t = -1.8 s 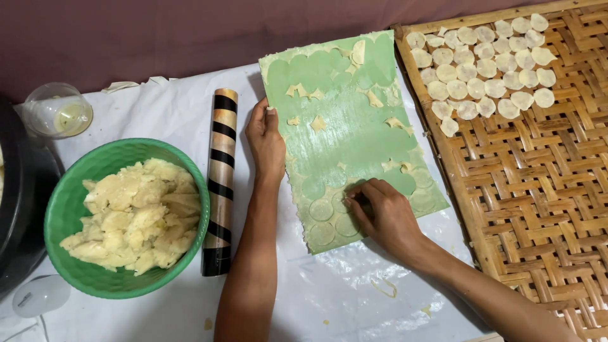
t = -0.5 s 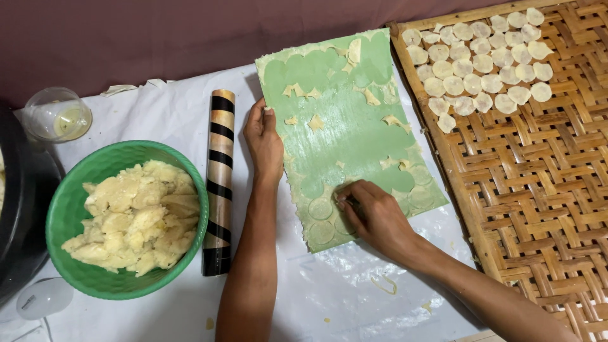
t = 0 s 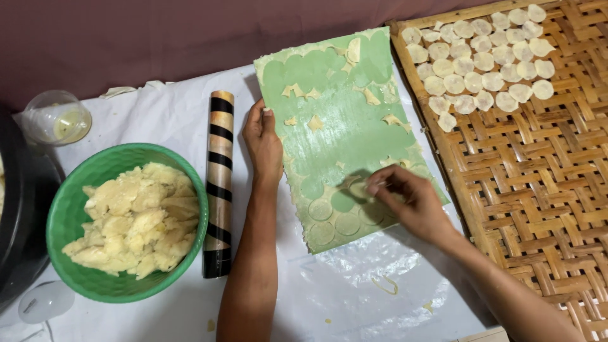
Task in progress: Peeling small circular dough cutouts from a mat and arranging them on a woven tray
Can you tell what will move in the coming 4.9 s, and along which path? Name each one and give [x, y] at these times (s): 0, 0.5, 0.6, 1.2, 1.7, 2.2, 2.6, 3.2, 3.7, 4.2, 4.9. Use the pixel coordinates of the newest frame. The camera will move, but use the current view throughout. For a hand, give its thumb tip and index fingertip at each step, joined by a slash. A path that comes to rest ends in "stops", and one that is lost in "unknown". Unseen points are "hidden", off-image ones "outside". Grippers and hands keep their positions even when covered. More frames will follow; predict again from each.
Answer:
round dough cutout: [361, 189] [462, 122] stops
round dough cutout: [320, 209] [320, 209] [320, 209] [320, 209] [320, 209] [320, 209] [320, 209] [320, 209] [320, 209] [316, 211] [472, 132]
crumpled dough scrap: hidden hidden hidden hidden [325, 192] [355, 170] [388, 139] [378, 151] [373, 162] stops
right hand: [375, 194]/[373, 186] [464, 125]/[471, 121] [469, 121]/[477, 120] [476, 118]/[482, 109] [336, 200]/[323, 193] [366, 172]/[368, 160] [402, 150]/[397, 139] [386, 155]/[386, 146] [337, 203]/[335, 198] [323, 213]/[319, 203] [480, 128]/[483, 124]

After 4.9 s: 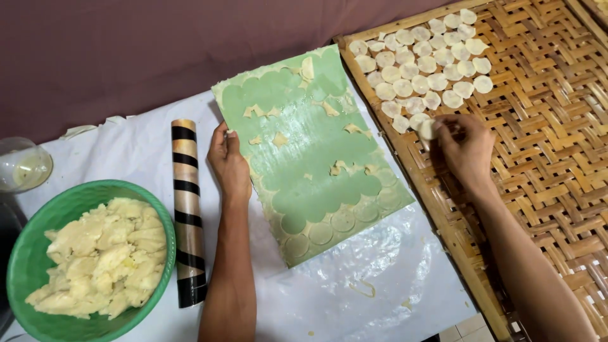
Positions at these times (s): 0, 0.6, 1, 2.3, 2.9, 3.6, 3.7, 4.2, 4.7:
round dough cutout: [427, 130] [437, 120] stops
round dough cutout: [386, 178] [386, 178] [386, 178] [440, 132] [458, 119] stops
thin dough scrap strip: hidden hidden hidden hidden hidden hidden hidden [369, 212] [369, 183]
right hand: [434, 126]/[436, 122] [442, 115]/[444, 116] [452, 114]/[458, 105] [452, 133]/[454, 127] [460, 119]/[469, 109] [377, 211]/[375, 204] [374, 213]/[375, 207] [373, 221]/[373, 211] [385, 182]/[379, 176]

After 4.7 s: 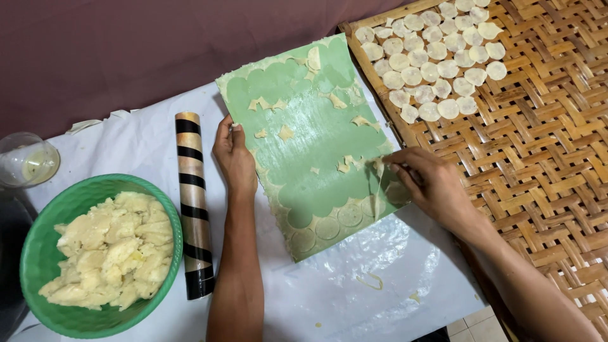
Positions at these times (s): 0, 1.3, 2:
thin dough scrap strip: [377, 173] [359, 161] [358, 159]
right hand: [394, 171]/[387, 166] [372, 171]/[363, 166] [371, 162]/[362, 157]

